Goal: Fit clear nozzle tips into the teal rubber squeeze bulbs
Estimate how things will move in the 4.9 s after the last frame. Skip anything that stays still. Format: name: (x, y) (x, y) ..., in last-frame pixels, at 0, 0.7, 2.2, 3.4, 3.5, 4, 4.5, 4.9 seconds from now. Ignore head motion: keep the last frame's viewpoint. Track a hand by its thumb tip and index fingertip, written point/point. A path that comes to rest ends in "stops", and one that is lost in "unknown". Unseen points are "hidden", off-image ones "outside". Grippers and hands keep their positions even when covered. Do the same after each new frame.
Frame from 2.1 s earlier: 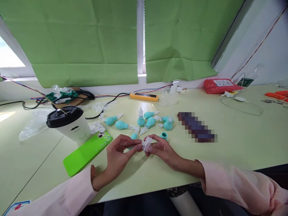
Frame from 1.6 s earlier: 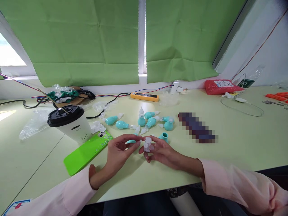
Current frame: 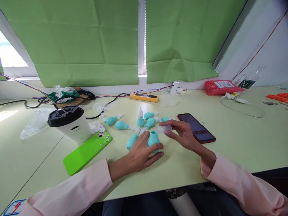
teal rubber squeeze bulb: (153, 141) (140, 148) (137, 147) (125, 133) stops
teal rubber squeeze bulb: (132, 142) hidden hidden hidden hidden (136, 149) (136, 151) (137, 153)
clear nozzle tip with collar: (164, 128) (156, 145) (152, 142) (135, 130) stops
clear nozzle tip: hidden hidden hidden (159, 140) (158, 140) (154, 146) (154, 148) (153, 150)
left hand: (159, 153)/(161, 149) (142, 146)/(143, 143) (145, 147)/(143, 141) (136, 143)/(137, 139) (136, 141)/(138, 137) (148, 153)/(148, 144) (149, 155)/(149, 148) (149, 157)/(150, 148)
right hand: (164, 132)/(160, 128) (158, 151)/(154, 143) (156, 135)/(150, 139) (159, 144)/(156, 139) (158, 145)/(155, 138) (155, 151)/(150, 145) (156, 154)/(151, 149) (154, 156)/(150, 152)

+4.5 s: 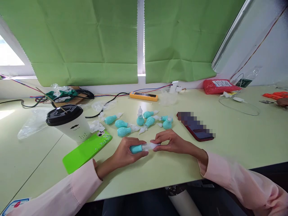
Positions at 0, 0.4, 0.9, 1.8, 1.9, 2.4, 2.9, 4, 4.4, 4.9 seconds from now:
teal rubber squeeze bulb: (136, 149) (137, 151) (136, 147) (134, 133) (133, 132) (134, 123) stops
teal rubber squeeze bulb: (167, 124) (167, 124) (167, 124) (166, 123) (166, 123) (166, 121) (171, 117) (162, 138) (160, 143) (158, 146)
clear nozzle tip: (153, 146) (152, 147) (152, 144) (140, 122) (140, 121) (139, 115) stops
clear nozzle tip: (160, 125) (160, 125) (160, 125) (160, 125) (160, 125) (160, 125) hidden (141, 139) (142, 142) (142, 144)
left hand: (149, 153)/(148, 146) (149, 155)/(150, 146) (149, 152)/(149, 140) (140, 129)/(136, 132) (139, 127)/(136, 130) (140, 120)/(137, 117) (159, 125)/(160, 121) (145, 142)/(144, 136) (145, 143)/(144, 137) (144, 147)/(145, 145)
right hand: (155, 152)/(150, 147) (154, 154)/(150, 150) (153, 151)/(149, 143) (163, 126)/(162, 116) (163, 126)/(162, 116) (164, 123)/(164, 116) (167, 119)/(167, 114) (158, 142)/(155, 137) (155, 146)/(152, 141) (154, 149)/(151, 143)

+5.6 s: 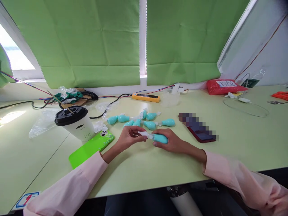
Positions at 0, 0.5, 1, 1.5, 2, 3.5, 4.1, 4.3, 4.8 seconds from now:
teal rubber squeeze bulb: (128, 124) (128, 124) (128, 124) (128, 124) (128, 124) (124, 122) (121, 126) stops
teal rubber squeeze bulb: (161, 139) (143, 130) (142, 122) (141, 119) stops
teal rubber squeeze bulb: (150, 125) (150, 125) (150, 125) (150, 125) (150, 125) (150, 125) (150, 125) (149, 119) (152, 122)
teal rubber squeeze bulb: (168, 122) (167, 122) (164, 119) (162, 122) (163, 121) (166, 118) stops
clear nozzle tip with collar: hidden hidden hidden hidden hidden (127, 113) (117, 118) stops
clear nozzle tip: (144, 134) (146, 117) (144, 110) (142, 108) (140, 111) stops
left hand: (147, 139)/(146, 134) (148, 120)/(147, 117) (144, 113)/(143, 108) (144, 110)/(143, 106) (145, 117)/(139, 103) (125, 119)/(125, 112) (118, 127)/(118, 123) (110, 117)/(115, 111) (116, 120)/(117, 118)
right hand: (155, 144)/(152, 136) (166, 124)/(163, 120) (163, 119)/(163, 115) (161, 121)/(161, 117) (162, 123)/(162, 119) (161, 126)/(161, 119) (154, 128)/(148, 121) (152, 125)/(147, 116) (153, 126)/(153, 121)

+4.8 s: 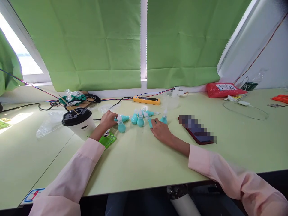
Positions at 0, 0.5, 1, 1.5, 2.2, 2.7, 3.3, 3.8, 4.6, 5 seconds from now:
teal rubber squeeze bulb: (140, 122) (140, 122) (140, 122) (140, 122) (140, 122) (140, 122) (140, 122) (144, 124) (142, 133) (142, 133)
teal rubber squeeze bulb: (124, 119) (123, 118) (121, 113) (123, 115) (126, 118) stops
teal rubber squeeze bulb: (151, 123) (156, 126) stops
clear nozzle tip: (141, 114) (141, 114) (141, 114) (141, 114) (141, 114) (141, 114) (141, 114) (153, 125) (155, 136) (155, 136)
left hand: (118, 121)/(119, 120) (121, 120)/(124, 116) (121, 116)/(120, 108) unknown
right hand: (153, 128)/(153, 123) (155, 131)/(158, 126) stops

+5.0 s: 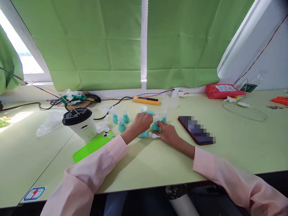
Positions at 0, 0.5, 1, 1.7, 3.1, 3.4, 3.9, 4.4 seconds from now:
teal rubber squeeze bulb: (138, 123) (142, 123) (152, 118) stops
teal rubber squeeze bulb: (142, 113) (142, 113) hidden hidden (145, 126) (145, 127) (140, 124) (142, 128)
teal rubber squeeze bulb: (149, 112) (149, 112) (149, 112) (148, 111) (156, 124) (154, 125) (151, 132) (151, 132)
left hand: (146, 120)/(146, 121) (146, 121)/(143, 120) (152, 118)/(151, 116) (146, 114)/(149, 109) (151, 130)/(155, 124) (149, 131)/(144, 114) (142, 126)/(136, 113) (143, 132)/(143, 126)
right hand: (155, 131)/(157, 126) (155, 131)/(157, 125) (155, 131)/(157, 126) (155, 131)/(157, 125) (153, 130)/(153, 124) (154, 128)/(153, 125) (149, 135)/(153, 130) (148, 135)/(153, 129)

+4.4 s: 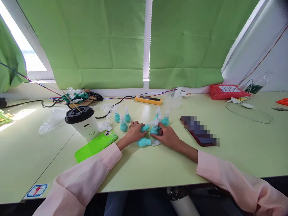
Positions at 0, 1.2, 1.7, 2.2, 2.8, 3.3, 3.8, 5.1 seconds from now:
teal rubber squeeze bulb: (144, 142) (148, 142) (146, 148) (143, 143) (145, 145) (146, 147) (148, 153) (142, 142)
teal rubber squeeze bulb: (145, 128) (142, 123) stops
clear nozzle tip: (157, 143) (156, 141) (156, 143) (153, 140) (153, 143) (156, 144) (160, 149) (153, 141)
left hand: (146, 131)/(146, 125) (151, 147)/(155, 139) (155, 149)/(152, 150) (149, 141)/(148, 137) (150, 145)/(151, 140) (152, 149)/(151, 142) (153, 153)/(151, 157) (148, 144)/(151, 138)
right hand: (151, 134)/(155, 128) (154, 144)/(159, 144) (156, 134)/(162, 145) (152, 142)/(162, 145) (155, 145)/(153, 144) (152, 150)/(155, 142) (154, 152)/(164, 153) (154, 145)/(156, 143)

